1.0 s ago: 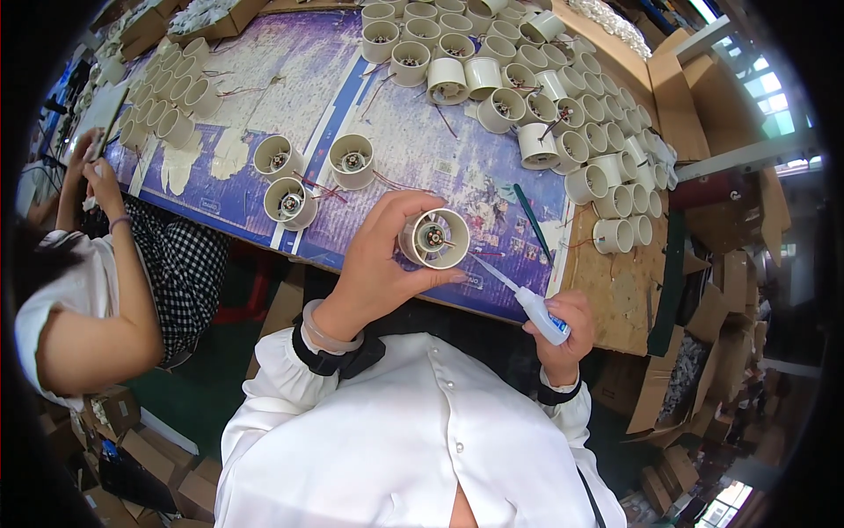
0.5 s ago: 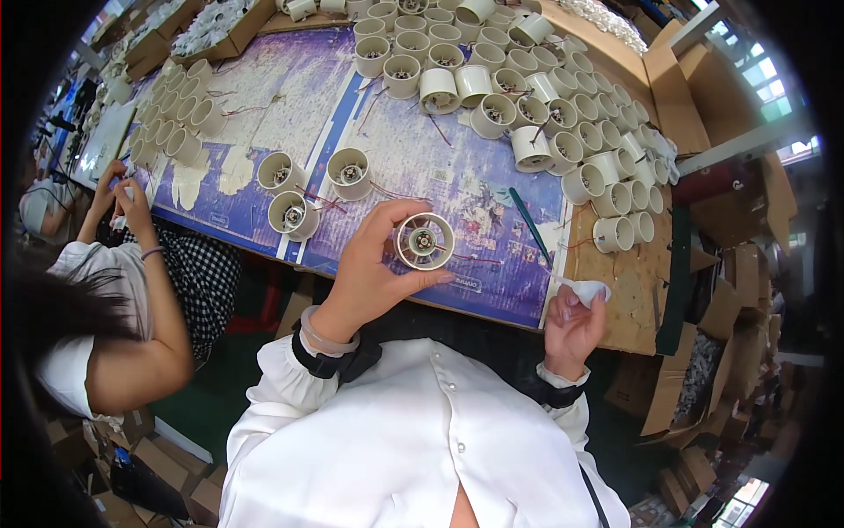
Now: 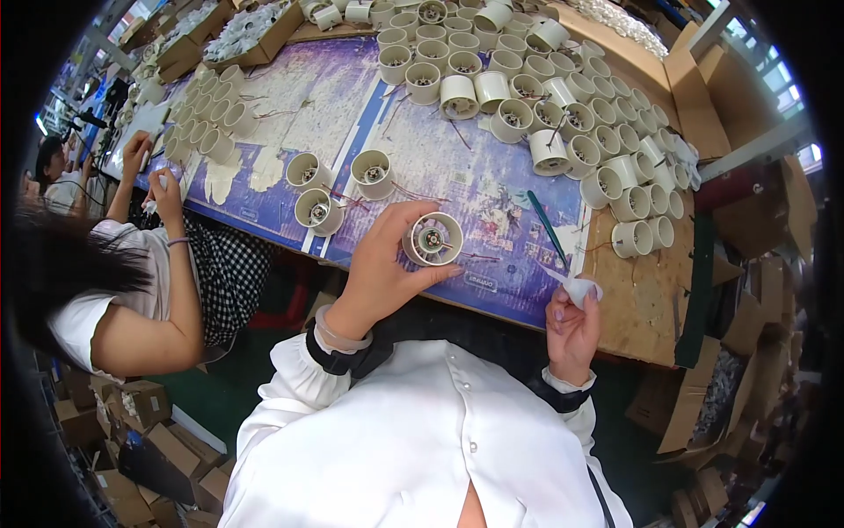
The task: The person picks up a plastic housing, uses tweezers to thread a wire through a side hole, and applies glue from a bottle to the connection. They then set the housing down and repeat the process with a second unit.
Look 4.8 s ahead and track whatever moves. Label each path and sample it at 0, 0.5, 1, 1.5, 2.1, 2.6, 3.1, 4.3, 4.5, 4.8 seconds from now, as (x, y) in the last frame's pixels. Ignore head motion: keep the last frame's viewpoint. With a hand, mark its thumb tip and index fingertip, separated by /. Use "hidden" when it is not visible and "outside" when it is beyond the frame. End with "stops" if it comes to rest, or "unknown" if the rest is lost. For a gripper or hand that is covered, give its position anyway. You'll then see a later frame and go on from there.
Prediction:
cream plastic housing with wires: (434, 239) (426, 235) (369, 224) (340, 185) (288, 154) (286, 157) (293, 161) stops
cream plastic housing with wires: (458, 96) (458, 96) (458, 96) (458, 96) (458, 96) (458, 96) (458, 96) (465, 179) (465, 190) (478, 199)
cream plastic housing with wires: (372, 173) (372, 173) (372, 173) (344, 148) (299, 125) stops
cream plastic housing with wires: (307, 173) (307, 173) (307, 173) (293, 149) (253, 131) (261, 127) hidden (267, 128) stops
cream plastic housing with wires: (318, 211) (318, 211) (318, 211) (293, 176) hidden hidden hidden (263, 163) stops
glue bottle with long nozzle: (579, 290) (574, 287) (628, 293) (633, 292) (639, 287) (642, 286) (639, 290) (621, 290) stops
left hand: (453, 271)/(433, 211) (445, 266)/(424, 208) (397, 248)/(372, 202) (368, 189)/(356, 144) (316, 148)/(299, 108) (305, 163)/(286, 116) (304, 128)/(279, 89) (451, 170)/(462, 139) (445, 192)/(457, 146) (467, 226)/(463, 158)
right hand: (593, 289)/(578, 278) (587, 291)/(575, 273) (623, 303)/(625, 277) (636, 302)/(631, 280) (633, 289)/(643, 276) (634, 287)/(644, 277) (632, 290)/(642, 282) (503, 275)/(545, 200) (470, 255)/(509, 182) (472, 240)/(502, 181)

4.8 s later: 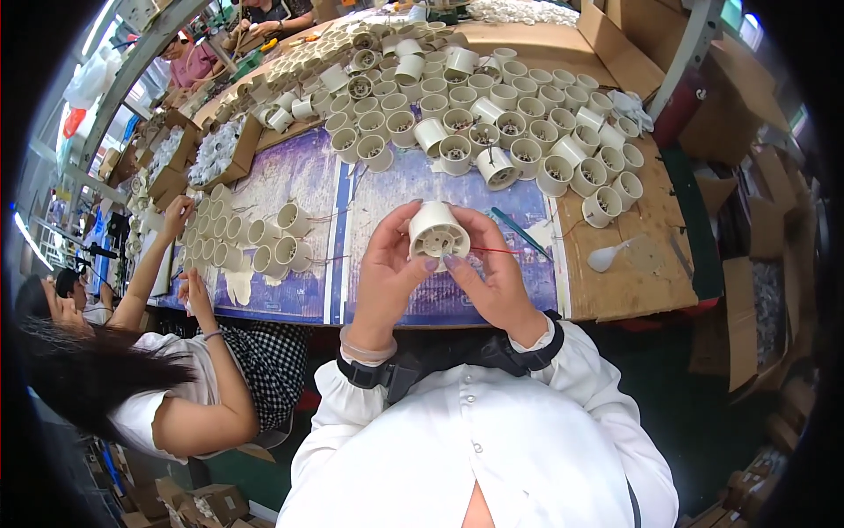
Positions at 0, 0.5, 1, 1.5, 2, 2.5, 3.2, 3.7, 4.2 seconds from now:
cream plastic housing with wires: (438, 234) (438, 241) (418, 235) (421, 241) (422, 238) (429, 237) (444, 291) (452, 293) (450, 266)
left hand: (433, 258)/(415, 207) (433, 244)/(426, 212) (406, 232)/(408, 205) (414, 242)/(407, 211) (418, 245)/(399, 207) (429, 252)/(398, 205) (443, 305)/(440, 306) (448, 313)/(452, 311) (467, 300)/(428, 243)
right hand: (446, 268)/(452, 212) (436, 267)/(454, 214) (454, 266)/(461, 236) (472, 245)/(473, 235) (461, 265)/(468, 246) (445, 265)/(455, 220) (480, 260)/(458, 250) (479, 266)/(478, 267) (486, 251)/(487, 251)

